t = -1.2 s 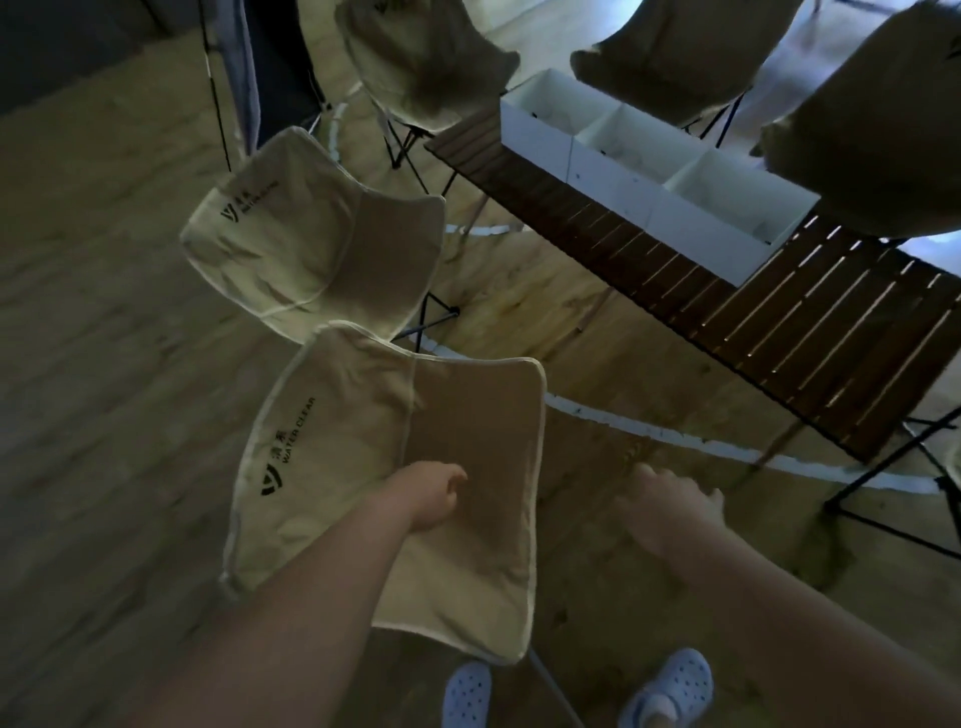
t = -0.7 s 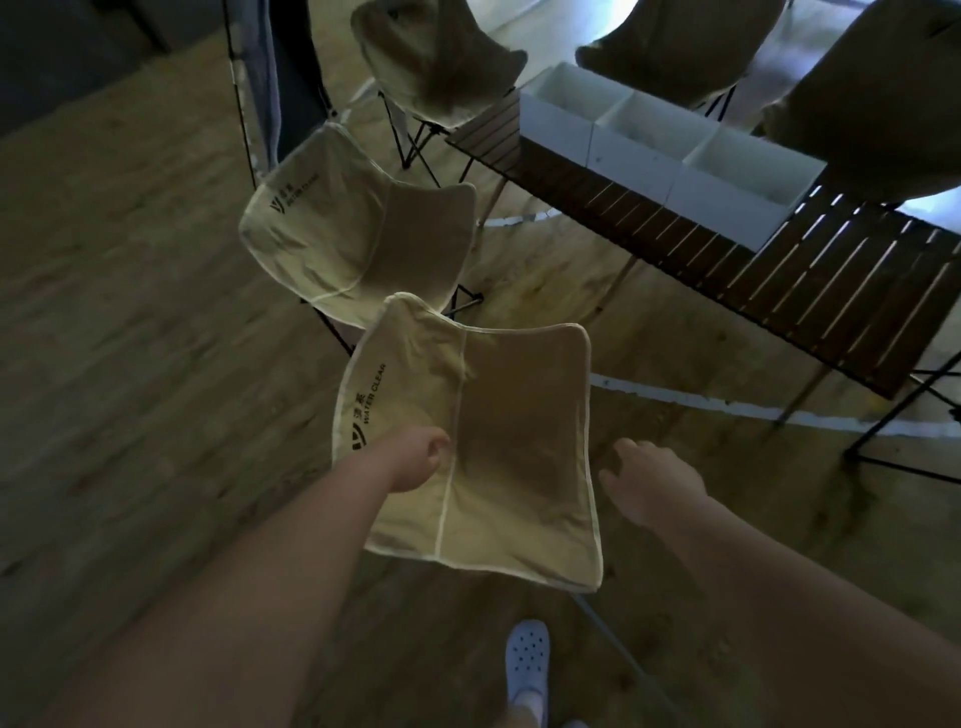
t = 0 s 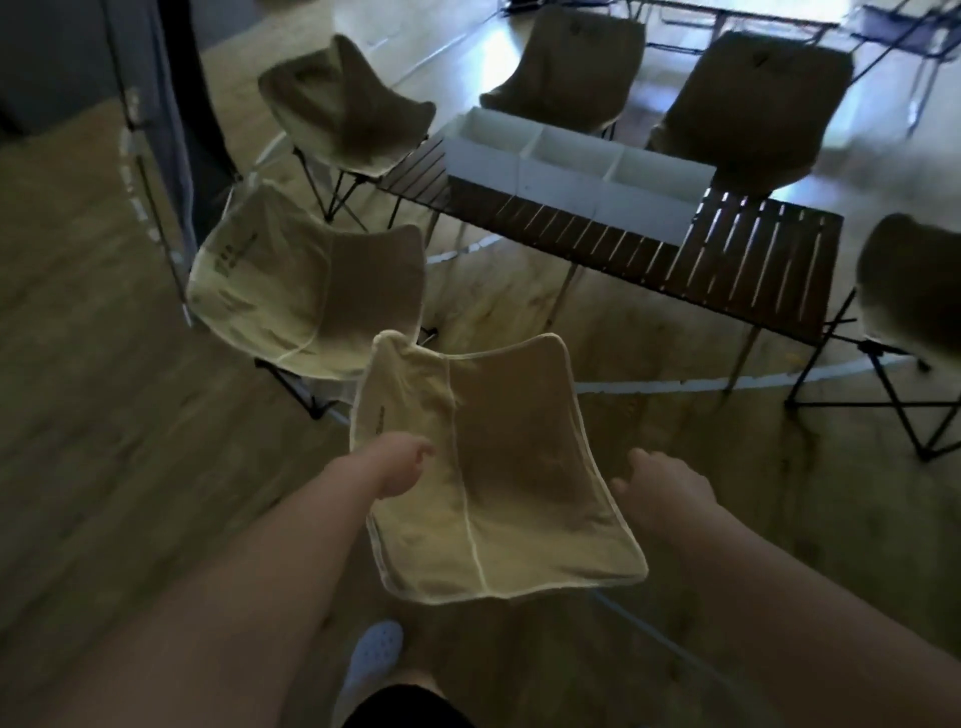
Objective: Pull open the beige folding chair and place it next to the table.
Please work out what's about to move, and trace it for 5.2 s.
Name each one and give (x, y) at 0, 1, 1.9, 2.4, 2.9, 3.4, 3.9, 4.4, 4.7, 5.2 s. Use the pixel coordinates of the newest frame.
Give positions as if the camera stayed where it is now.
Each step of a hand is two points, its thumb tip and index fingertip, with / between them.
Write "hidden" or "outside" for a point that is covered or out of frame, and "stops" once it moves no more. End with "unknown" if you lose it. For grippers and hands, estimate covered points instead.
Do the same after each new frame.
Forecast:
beige folding chair: (480, 473) (480, 473) (480, 473) (479, 465) (512, 442) (549, 406) (600, 384) (627, 382) stops
left hand: (417, 457)/(433, 451) (324, 435)/(366, 426) (364, 394)/(389, 395) (377, 380)/(379, 390) (411, 357)/(422, 367) (459, 340)/(456, 341) (521, 348)/(532, 356) (550, 347)/(561, 353) (549, 356)/(565, 362) (538, 368)/(545, 375)
right hand: (615, 475)/(629, 470) (393, 539)/(436, 541) (336, 503)/(388, 516) (386, 535)/(392, 534) (460, 512)/(463, 510) (553, 463)/(554, 464) (695, 427)/(687, 429) (723, 432)/(708, 437) (724, 439)/(709, 442) (685, 431)/(680, 431)

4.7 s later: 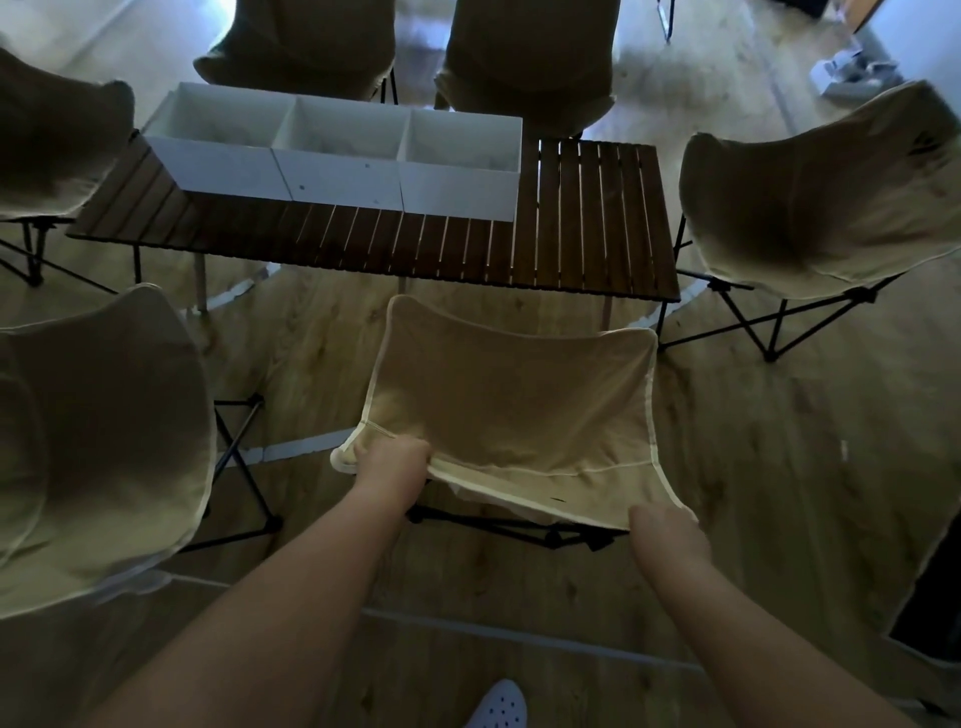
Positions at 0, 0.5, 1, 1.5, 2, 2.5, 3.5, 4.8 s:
beige folding chair: (87, 447) (87, 447) (87, 447) (87, 447) (87, 447) (87, 447) (87, 447) (119, 406)
left hand: (401, 471)/(426, 464) (390, 507)/(404, 505) (83, 607)/(128, 567) outside outside outside outside outside
right hand: (658, 526)/(639, 525) (613, 543)/(606, 539) (357, 603)/(368, 593) outside outside outside outside outside

